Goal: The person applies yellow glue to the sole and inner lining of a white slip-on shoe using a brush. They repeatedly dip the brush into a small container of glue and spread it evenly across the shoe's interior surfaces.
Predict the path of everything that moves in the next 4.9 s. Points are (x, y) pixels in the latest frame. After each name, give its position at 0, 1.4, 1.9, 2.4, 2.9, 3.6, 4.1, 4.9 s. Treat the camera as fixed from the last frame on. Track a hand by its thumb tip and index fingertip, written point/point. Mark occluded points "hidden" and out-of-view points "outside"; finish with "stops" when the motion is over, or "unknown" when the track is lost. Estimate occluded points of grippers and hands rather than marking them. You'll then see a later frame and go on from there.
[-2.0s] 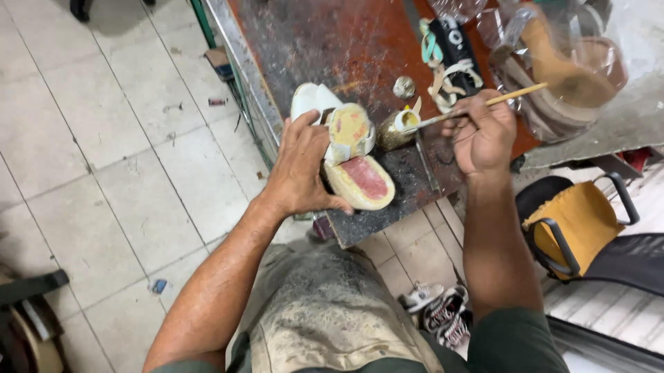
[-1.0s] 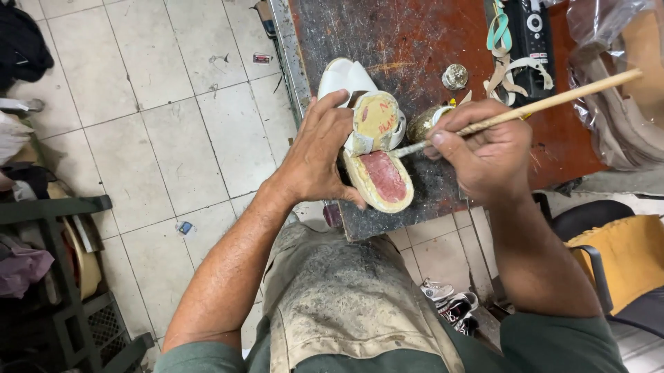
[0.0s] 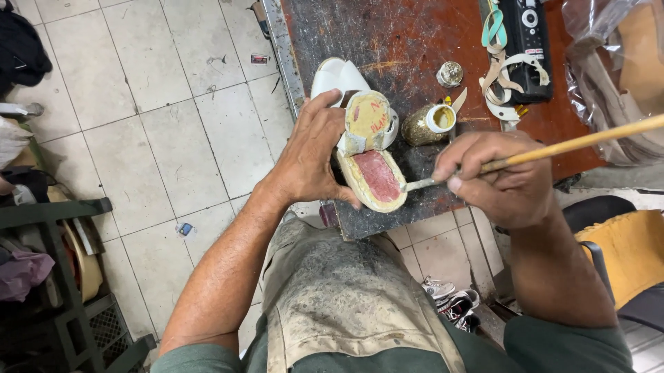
long wooden glue brush: (539, 154) (525, 186) (477, 143) (474, 179) (499, 125) (503, 166) (474, 185) (538, 155)
left hand: (357, 212)/(358, 114) (357, 216)/(354, 120) (362, 213)/(357, 125) (359, 213)/(356, 126) (359, 216)/(354, 121) (361, 215)/(352, 122) (355, 211)/(354, 127) (355, 214)/(356, 126)
right hand: (451, 180)/(464, 182) (436, 207)/(439, 205) (397, 163)/(415, 169) (397, 177)/(414, 191) (416, 143)/(428, 144) (417, 194)/(428, 201) (386, 193)/(404, 207) (432, 128)/(446, 147)

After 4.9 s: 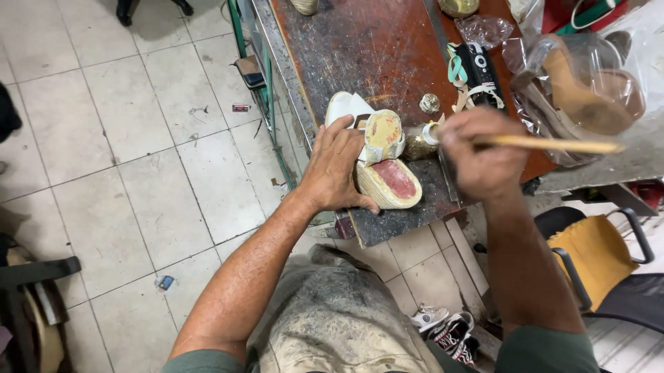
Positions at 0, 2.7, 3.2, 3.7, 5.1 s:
long wooden glue brush: (524, 142) hidden hidden hidden (541, 216)
white wedge sandal: (377, 152) (397, 7) (405, 18) stops
white wedge sandal: (304, 5) (304, 5) (304, 5) (318, 59) (369, 168)
left hand: (378, 217)/(371, 142) outside outside outside (374, 163)/(379, 124)

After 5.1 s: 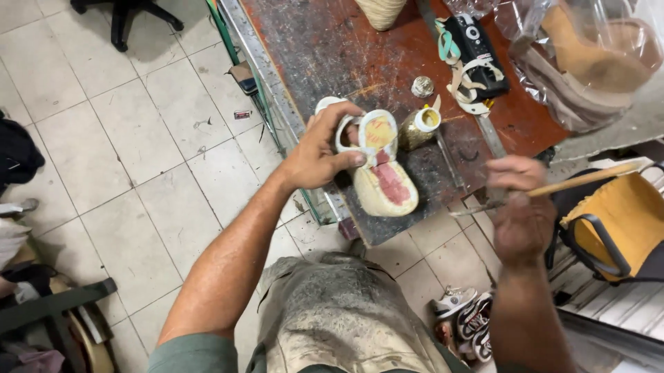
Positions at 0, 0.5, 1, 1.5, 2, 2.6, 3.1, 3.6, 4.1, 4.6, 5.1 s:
long wooden glue brush: (545, 191) (517, 111) (483, 87) (488, 113) (461, 142) (432, 106) (441, 88) (450, 83) (437, 135) (449, 100) (577, 84)
white wedge sandal: (371, 157) (382, 159) (376, 156) (371, 156) (357, 163) (349, 167) (341, 170) (349, 167) (354, 164) (355, 162) (370, 154)
left hand: (362, 157)/(361, 117) (354, 154)/(350, 151) (350, 140)/(347, 154) stops
right hand: (511, 193)/(491, 183) (476, 122)/(464, 121) (457, 110)/(455, 99) (492, 106)/(494, 109) (390, 156)/(404, 153) (373, 142)/(384, 143) (377, 114)/(379, 114) (377, 112)/(393, 116) (380, 157)/(392, 163) (374, 121)/(394, 121) (500, 80)/(495, 91)

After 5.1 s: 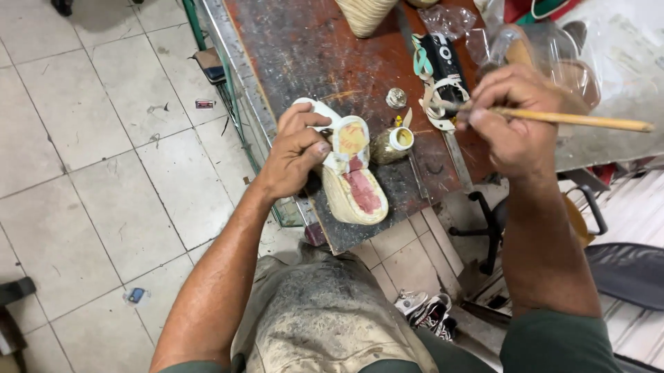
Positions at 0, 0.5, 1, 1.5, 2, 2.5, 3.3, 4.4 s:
long wooden glue brush: (542, 116) (460, 113) (517, 137) (491, 116) (491, 129) (477, 125) outside outside
left hand: (325, 147)/(325, 158) (337, 161)/(338, 152) (339, 158)/(344, 149) (336, 160)/(346, 138) (337, 159)/(346, 141) (335, 161)/(346, 144) (318, 160)/(327, 139) (324, 156)/(332, 150)
right hand: (474, 103)/(469, 113) (432, 132)/(431, 125) (494, 126)/(484, 131) (416, 120)/(418, 122) (422, 138)/(435, 140) (426, 125)/(433, 128) outside outside

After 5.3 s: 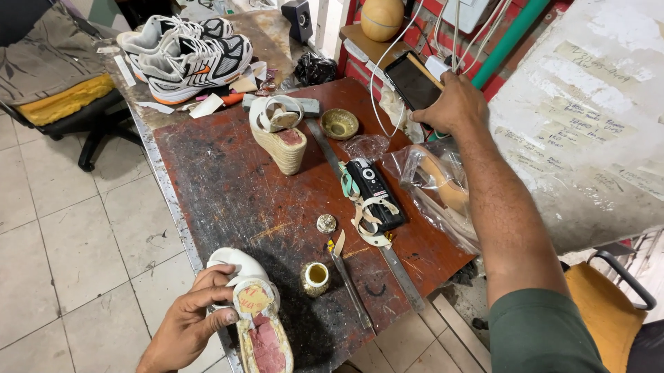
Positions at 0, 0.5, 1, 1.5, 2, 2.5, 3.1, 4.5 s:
long wooden glue brush: (431, 75) (431, 69) (390, 154) (323, 295) (325, 262) (382, 241) (346, 274) (340, 275)

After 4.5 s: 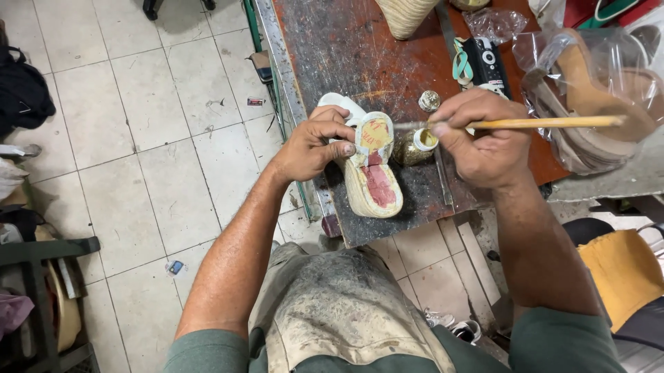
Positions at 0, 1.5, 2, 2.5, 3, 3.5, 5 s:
long wooden glue brush: (508, 123) (457, 125) (523, 118) (508, 147) (473, 112) (472, 110) (546, 107)
right hand: (427, 128)/(446, 137) (442, 138)/(432, 133) (506, 118)/(519, 110) (476, 149)/(475, 151) (420, 143)/(432, 138) (418, 145)/(432, 143) (488, 115)/(492, 124)

